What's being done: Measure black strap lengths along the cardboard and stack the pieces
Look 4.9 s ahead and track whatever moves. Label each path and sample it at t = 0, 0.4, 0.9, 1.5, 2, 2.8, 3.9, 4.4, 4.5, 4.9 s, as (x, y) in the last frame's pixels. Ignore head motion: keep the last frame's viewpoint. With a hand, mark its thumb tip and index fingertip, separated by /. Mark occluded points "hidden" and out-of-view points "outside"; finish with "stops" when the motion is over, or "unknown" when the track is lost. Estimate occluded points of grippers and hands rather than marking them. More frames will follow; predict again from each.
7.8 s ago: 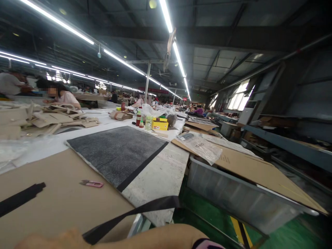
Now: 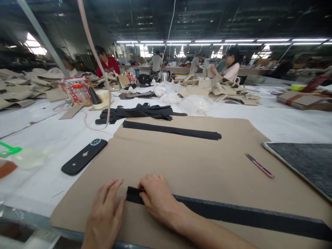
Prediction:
black fabric strap: (218, 211) (214, 210) (210, 209) (206, 206) (202, 205) (218, 208) (221, 208) (228, 209) (229, 209) (217, 212)
left hand: (126, 197)/(126, 183) (131, 211)/(136, 195) (127, 210)/(132, 194) (125, 210)/(132, 194) (123, 209)/(131, 194) (124, 206)/(134, 193) (125, 204)/(145, 192) (126, 206)/(144, 195) (128, 205)/(146, 194) (127, 200)/(145, 194)
right hand: (142, 193)/(140, 191) (140, 192)/(137, 191) (143, 193)/(136, 193) (141, 198)/(137, 196) (141, 197)/(132, 191) (149, 197)/(150, 199) (172, 202)/(172, 204) (190, 208)/(186, 207) (197, 209)/(193, 210) (202, 211)/(197, 210)

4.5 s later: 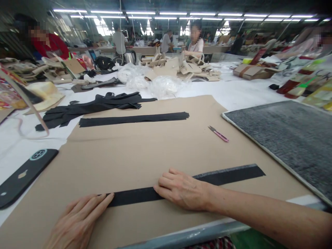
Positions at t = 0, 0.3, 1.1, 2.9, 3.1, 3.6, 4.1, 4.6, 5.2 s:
black fabric strap: (193, 181) (184, 187) (183, 185) (150, 190) (143, 192) (145, 191) (160, 191) (179, 193) (176, 194)
left hand: (92, 214)/(113, 195) (88, 210)/(111, 195) (103, 215)/(105, 189) unknown
right hand: (163, 192)/(162, 193) (168, 192)/(165, 192) (166, 193)/(164, 193) (170, 194)/(171, 195) (173, 194)/(173, 193) (200, 194)/(199, 194) (219, 195)/(215, 195) (238, 199)/(232, 196) (262, 197)/(246, 188)

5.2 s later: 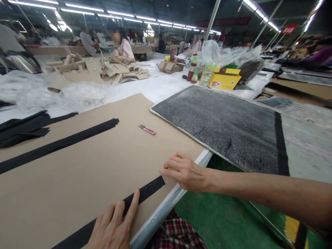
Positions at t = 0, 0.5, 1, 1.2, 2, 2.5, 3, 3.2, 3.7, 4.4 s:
black fabric strap: (88, 232) (80, 239) (79, 241) (72, 247) outside outside outside outside (86, 247) outside
left hand: (119, 218)/(138, 191) (114, 224)/(133, 197) (115, 223)/(133, 197) (112, 225)/(131, 197) (139, 204)/(141, 194) (136, 198)/(144, 192) (140, 202)/(146, 200) (139, 201)/(145, 198) (147, 228)/(156, 209) (148, 231)/(157, 210)
right hand: (167, 176)/(158, 175) (158, 191)/(148, 178) (161, 183)/(155, 169) (154, 195)/(149, 182) (147, 204)/(146, 190) (143, 200)/(142, 204) (149, 202)/(146, 214) (150, 204)/(146, 216) (157, 203)/(158, 209) (153, 193)/(156, 191)

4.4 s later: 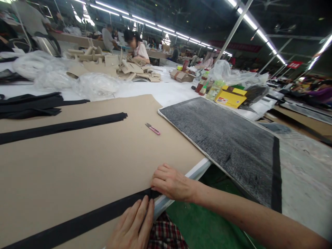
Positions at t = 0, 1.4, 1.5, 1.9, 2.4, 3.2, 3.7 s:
black fabric strap: (73, 226) (70, 229) (71, 228) (86, 217) (92, 214) (99, 209) (92, 215)
left hand: (143, 223)/(153, 205) (140, 221)/(150, 206) (131, 220)/(140, 202) (119, 211)/(133, 192) (122, 207)/(138, 193) (128, 204)/(147, 189) (132, 205)/(146, 188)
right hand: (153, 188)/(155, 187) (146, 194)/(143, 189) (146, 193)/(144, 191) (151, 185)/(147, 186) (155, 187)/(151, 185) (164, 187)/(159, 183) (158, 192)/(148, 184)

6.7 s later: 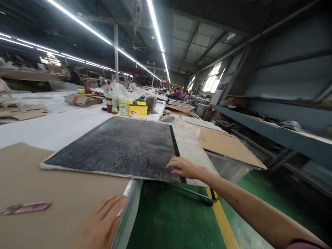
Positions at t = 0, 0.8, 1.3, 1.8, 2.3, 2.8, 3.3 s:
black fabric strap: (175, 147) (184, 150) (188, 138) (193, 124) outside hidden hidden
left hand: (125, 216)/(133, 201) (174, 188)/(184, 179) (180, 191)/(187, 182) (177, 184)/(175, 173) unknown
right hand: (174, 172)/(168, 170) (190, 180)/(190, 181) (226, 138)/(225, 138) (201, 121)/(200, 121) unknown

